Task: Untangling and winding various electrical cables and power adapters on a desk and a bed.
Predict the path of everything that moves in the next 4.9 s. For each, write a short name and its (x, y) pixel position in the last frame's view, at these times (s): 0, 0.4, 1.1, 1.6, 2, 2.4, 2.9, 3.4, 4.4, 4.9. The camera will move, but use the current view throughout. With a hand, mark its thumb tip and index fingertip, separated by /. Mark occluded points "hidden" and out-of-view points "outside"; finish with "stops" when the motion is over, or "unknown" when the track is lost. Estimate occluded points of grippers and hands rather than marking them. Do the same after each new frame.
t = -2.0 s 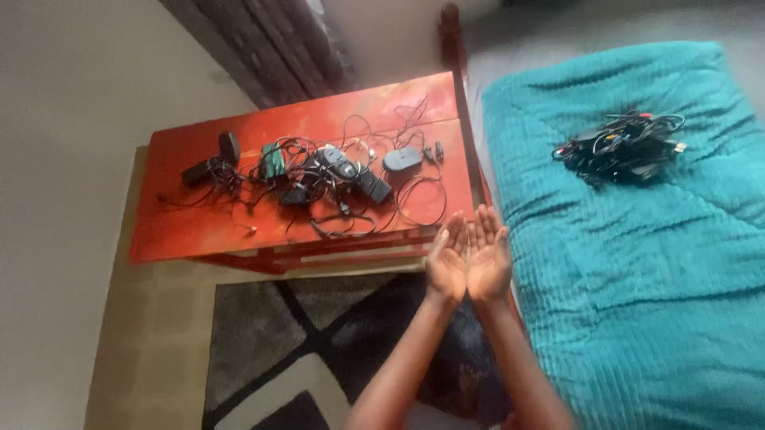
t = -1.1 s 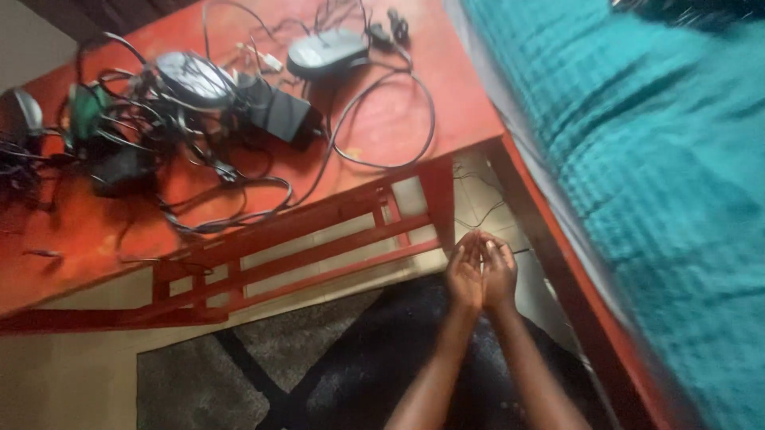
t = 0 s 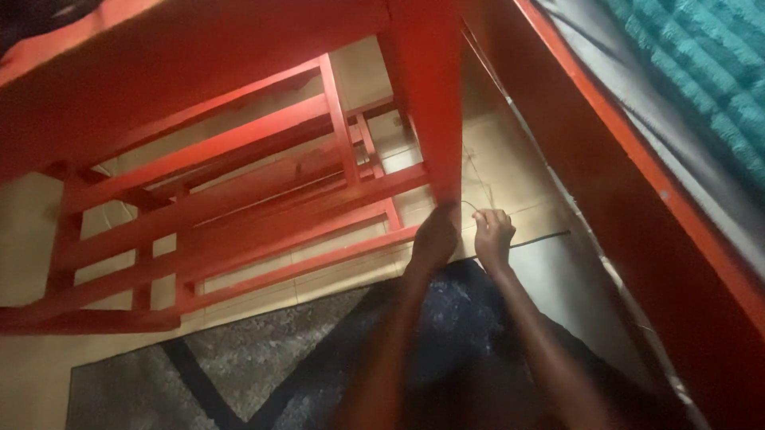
thin black USB cable: (478, 201) (462, 292) hidden hidden hidden hidden hidden hidden hidden hidden
left hand: (451, 221)/(455, 211) (459, 295)/(464, 283) unknown
right hand: (478, 214)/(476, 215) (458, 289)/(468, 296) unknown

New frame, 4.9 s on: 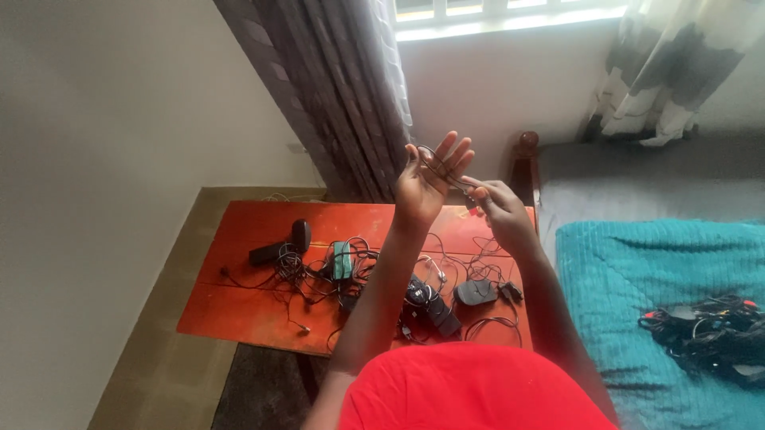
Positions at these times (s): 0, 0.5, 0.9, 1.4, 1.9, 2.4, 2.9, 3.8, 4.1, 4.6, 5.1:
thin black USB cable: (447, 174) (445, 180) (486, 194) (481, 194) (483, 181) (497, 188) (534, 191) (526, 235) (517, 224) (500, 213) (518, 198)
left hand: (411, 145)/(429, 157) (394, 136)/(417, 145) (479, 192)/(491, 179) (473, 193)/(480, 180) (470, 186)/(481, 180) (491, 191)/(501, 185) (505, 215)/(517, 214) (508, 240)/(504, 246) (488, 230)/(484, 238) (491, 212)/(485, 221) (498, 217)/(507, 218)
right hand: (475, 189)/(464, 178) (466, 194)/(459, 201) (490, 191)/(485, 195) (486, 192)/(482, 189) (498, 188)/(497, 179) (500, 194)/(500, 180) (558, 182)/(550, 179) (600, 198)/(585, 208) (560, 192)/(589, 172) (512, 214)/(512, 209) (540, 200)/(539, 202)

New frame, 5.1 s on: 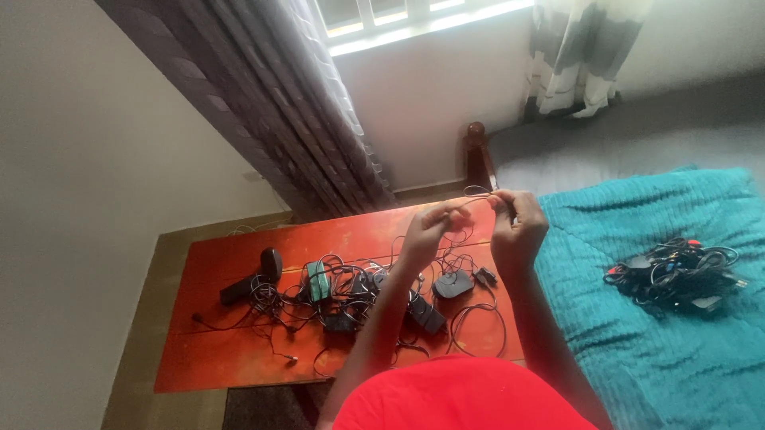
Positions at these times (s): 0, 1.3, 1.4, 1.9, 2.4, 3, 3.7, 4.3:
thin black USB cable: (476, 196) (426, 225) (425, 214) (534, 168) (485, 178) (442, 220) (426, 231) (485, 213)
left hand: (462, 218)/(471, 217) (369, 187)/(386, 216) (380, 193)/(405, 214) (416, 203)/(459, 203) (440, 211)/(466, 192) (423, 194)/(437, 186) (411, 199)/(423, 203) (456, 230)/(422, 215)
right hand: (496, 194)/(496, 196) (440, 232)/(437, 235) (456, 226)/(448, 226) (523, 194)/(509, 206) (486, 207)/(476, 213) (456, 231)/(457, 244) (453, 244)/(453, 252) (497, 220)/(489, 240)

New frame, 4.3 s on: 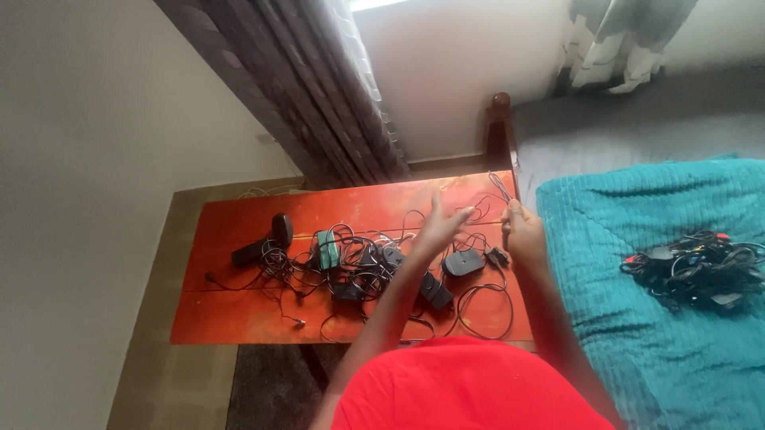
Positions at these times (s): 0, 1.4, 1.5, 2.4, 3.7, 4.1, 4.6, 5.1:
thin black USB cable: (503, 192) (485, 180) (467, 177) (474, 188) (436, 159) (479, 201) (462, 178) (476, 213)
left hand: (471, 209)/(437, 190) (469, 195)/(478, 198) (452, 178)/(451, 196) (460, 202)/(459, 207) (420, 163)/(415, 171) (464, 209)/(471, 217) (447, 186)/(445, 180) (460, 212)/(472, 206)
right hand: (515, 201)/(505, 221) (478, 198)/(467, 187) (476, 209)/(467, 210) (487, 191)/(482, 185) (472, 217)/(462, 211) (499, 163)/(490, 167) (471, 226)/(469, 221) (486, 185)/(483, 183)

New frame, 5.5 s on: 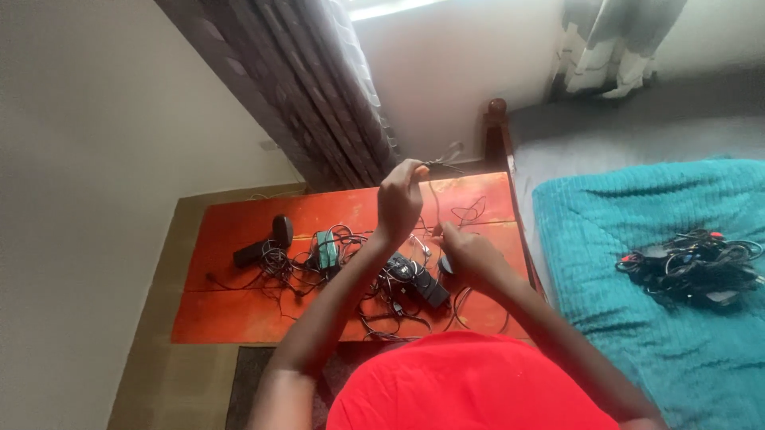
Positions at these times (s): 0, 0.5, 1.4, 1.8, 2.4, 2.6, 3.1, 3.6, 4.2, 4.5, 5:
thin black USB cable: (435, 164) (485, 231) (453, 168) (490, 219) (468, 193) (469, 216) (460, 177) (462, 210) (454, 174) (442, 173) (474, 198)
left hand: (420, 168)/(420, 169) (465, 233)/(478, 230) (423, 194)/(430, 193) (465, 224)/(482, 218) (451, 202)/(464, 182) (448, 218)/(462, 212) (445, 188)/(441, 187) (433, 208)/(452, 207) (431, 185)/(435, 188) (427, 190)/(430, 171) (449, 209)/(459, 194)
right hand: (443, 256)/(443, 238) (493, 166)/(495, 167) (480, 248)/(468, 226) (500, 172)/(501, 172) (454, 239)/(456, 235) (490, 200)/(492, 205) (443, 231)/(445, 229) (484, 211)/(478, 211) (458, 231)/(460, 228) (459, 249)/(454, 231) (511, 185)/(507, 181)

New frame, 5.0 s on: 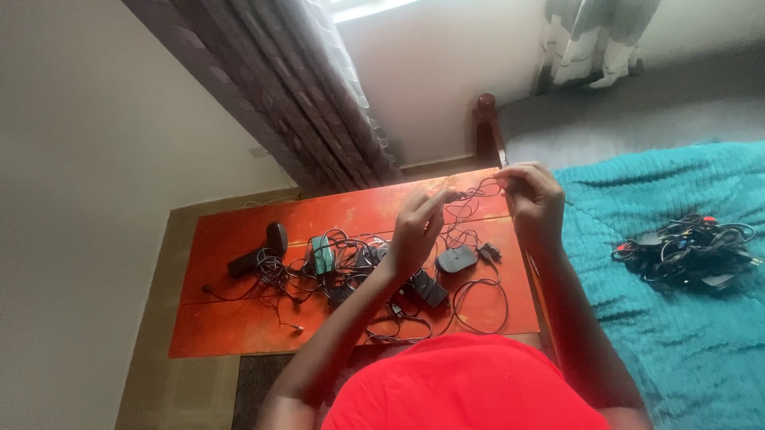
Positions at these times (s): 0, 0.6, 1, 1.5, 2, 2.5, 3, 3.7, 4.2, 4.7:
thin black USB cable: (466, 195) (458, 178) (461, 184) (485, 205) (468, 196) (467, 202) (475, 209) (474, 208) (480, 219) (499, 216)
left hand: (442, 207)/(451, 191) (437, 193)/(449, 176) (443, 199)/(450, 184) (469, 225)/(472, 194) (464, 195)/(466, 196) (463, 200)/(466, 203) (471, 214)/(473, 217) (464, 210)/(471, 211) (471, 213)/(474, 217) (490, 218)/(490, 222)
right hand: (502, 180)/(498, 176) (515, 192)/(515, 186) (512, 180)/(493, 184) (521, 176)/(513, 183) (482, 188)/(472, 185) (475, 205)/(485, 181) (493, 204)/(485, 194) (495, 200)/(483, 193) (519, 179)/(515, 179) (550, 171)/(554, 171)

